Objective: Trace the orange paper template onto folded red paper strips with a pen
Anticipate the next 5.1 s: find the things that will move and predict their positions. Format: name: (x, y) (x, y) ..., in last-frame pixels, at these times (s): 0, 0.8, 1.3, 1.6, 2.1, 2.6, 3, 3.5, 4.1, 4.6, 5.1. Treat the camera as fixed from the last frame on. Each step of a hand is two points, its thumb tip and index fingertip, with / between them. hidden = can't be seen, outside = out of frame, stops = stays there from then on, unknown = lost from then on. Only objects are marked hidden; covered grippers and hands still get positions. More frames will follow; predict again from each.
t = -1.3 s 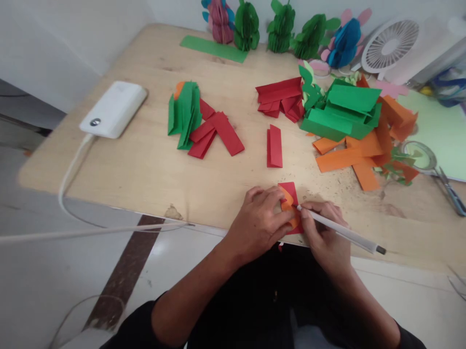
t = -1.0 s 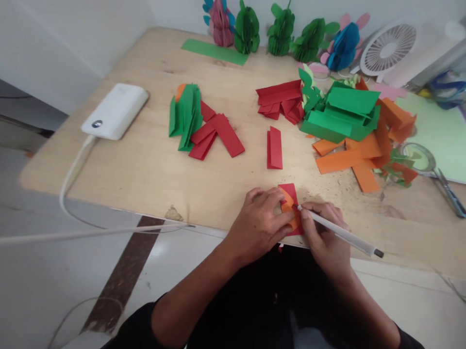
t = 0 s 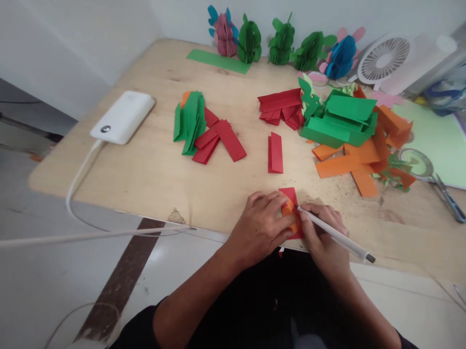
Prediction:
white pen: (336, 234) (337, 229) (335, 227) (334, 225) (329, 220) (325, 214) (324, 210) (332, 212) (329, 210) (321, 205) (318, 198)
right hand: (303, 215)/(300, 212) (303, 212)/(300, 211) (302, 210)/(299, 210) (300, 209)/(297, 208) (296, 205)/(294, 205) (293, 201)/(291, 200) (291, 198)/(290, 197) (297, 200)/(297, 198) (294, 200)/(293, 199) (288, 196)/(287, 194) (287, 190)/(288, 188)

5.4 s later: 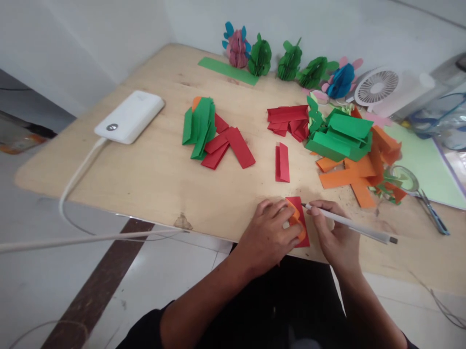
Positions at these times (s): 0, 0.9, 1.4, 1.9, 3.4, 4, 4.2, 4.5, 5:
white pen: (349, 224) (333, 221) (339, 229) (342, 251) (328, 256) (327, 256) (328, 255) (329, 254) (333, 224)
left hand: (300, 237)/(298, 232) (301, 238)/(301, 231) (300, 238)/(298, 233) (302, 239)/(298, 233) (291, 256)/(295, 230) (286, 257)/(298, 224) (284, 256)/(295, 223) (283, 253)/(294, 224) (282, 251)/(293, 224)
right hand: (311, 209)/(310, 206) (305, 210)/(301, 211) (310, 216)/(306, 217) (314, 229)/(307, 220) (307, 232)/(301, 220) (306, 232)/(300, 218) (305, 232)/(299, 218) (306, 231)/(299, 218) (301, 214)/(298, 208)

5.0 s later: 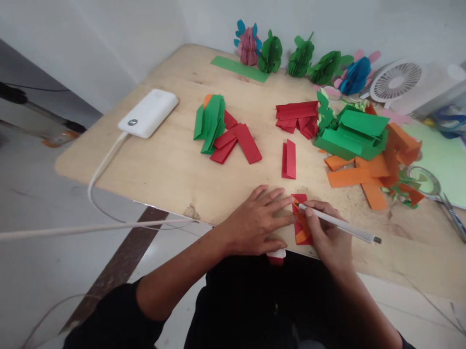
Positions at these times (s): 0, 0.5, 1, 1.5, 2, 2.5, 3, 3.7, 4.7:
white pen: (339, 223) (335, 221) (337, 227) (341, 234) (343, 236) (343, 231) (341, 226) (340, 225) (346, 224)
right hand: (306, 211)/(303, 205) (304, 210)/(300, 207) (305, 213)/(301, 210) (309, 217)/(306, 217) (310, 219)/(307, 218) (310, 219)/(307, 215) (307, 216)/(304, 215) (307, 216)/(304, 215) (312, 213)/(308, 213)

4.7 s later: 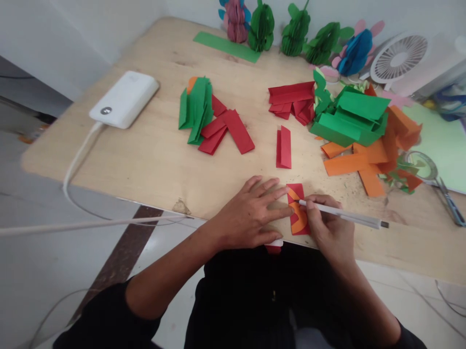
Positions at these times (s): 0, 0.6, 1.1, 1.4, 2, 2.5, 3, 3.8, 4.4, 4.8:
white pen: (343, 213) (350, 230) (332, 267) (329, 267) (331, 268) (353, 255) (339, 239) (341, 240) (345, 252) (345, 253)
left hand: (281, 236)/(292, 214) (283, 237)/(293, 214) (282, 239)/(292, 213) (285, 246)/(295, 222) (283, 258)/(294, 233) (279, 252)/(291, 233) (282, 252)/(291, 233) (282, 252)/(291, 233) (280, 251)/(290, 233) (282, 252)/(297, 232)
right hand: (308, 203)/(304, 204) (314, 211)/(308, 200) (310, 236)/(303, 225) (309, 236)/(303, 225) (311, 237)/(305, 226) (316, 232)/(308, 222) (305, 222)/(301, 221) (308, 223)/(304, 221) (313, 230)/(310, 230) (313, 230)/(310, 231)

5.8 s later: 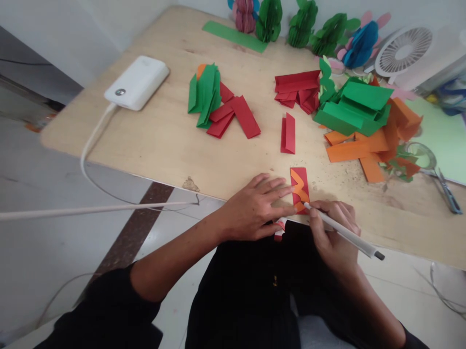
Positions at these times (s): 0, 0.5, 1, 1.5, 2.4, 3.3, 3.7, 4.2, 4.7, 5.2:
white pen: (342, 231) (342, 228) (341, 222) (352, 227) (330, 226) (326, 223) (326, 223) (342, 231) (353, 234) (361, 240)
orange zigzag paper template: (300, 192) (300, 192) (300, 191) (300, 192) (303, 196) (303, 196) (312, 203) (317, 206) (329, 198) (331, 200)
folded red paper strip: (300, 191) (300, 191) (300, 191) (300, 191) (300, 193) (298, 194) (301, 196) (313, 203) (297, 196) (276, 162)
right hand: (312, 211)/(310, 211) (309, 212)/(307, 213) (308, 209)/(305, 213) (323, 207)/(318, 197) (322, 209)/(316, 199) (321, 209)/(317, 199) (322, 208)/(317, 198) (327, 213)/(323, 205) (339, 212)/(336, 201) (341, 211)/(337, 202)

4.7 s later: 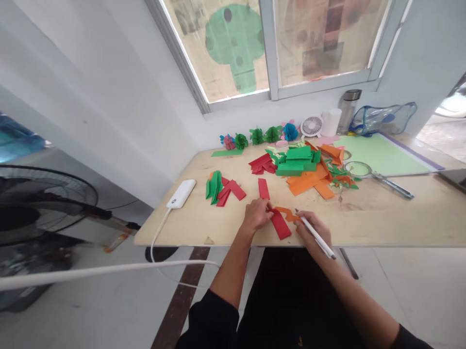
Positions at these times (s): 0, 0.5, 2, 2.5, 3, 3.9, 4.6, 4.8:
white pen: (316, 235) (320, 236) hidden hidden (319, 232) (324, 220) (317, 219) (304, 217)
orange zigzag paper template: (288, 214) (290, 215) hidden hidden (290, 214) (296, 203) (289, 203) (281, 203)
folded red paper strip: (280, 224) (257, 205) (228, 183) stops
folded red paper strip: (264, 189) (264, 189) (264, 189) (264, 189) (264, 189) (254, 198) (271, 209) (272, 210)
left hand: (275, 208)/(271, 205) (245, 196)/(249, 191) unknown

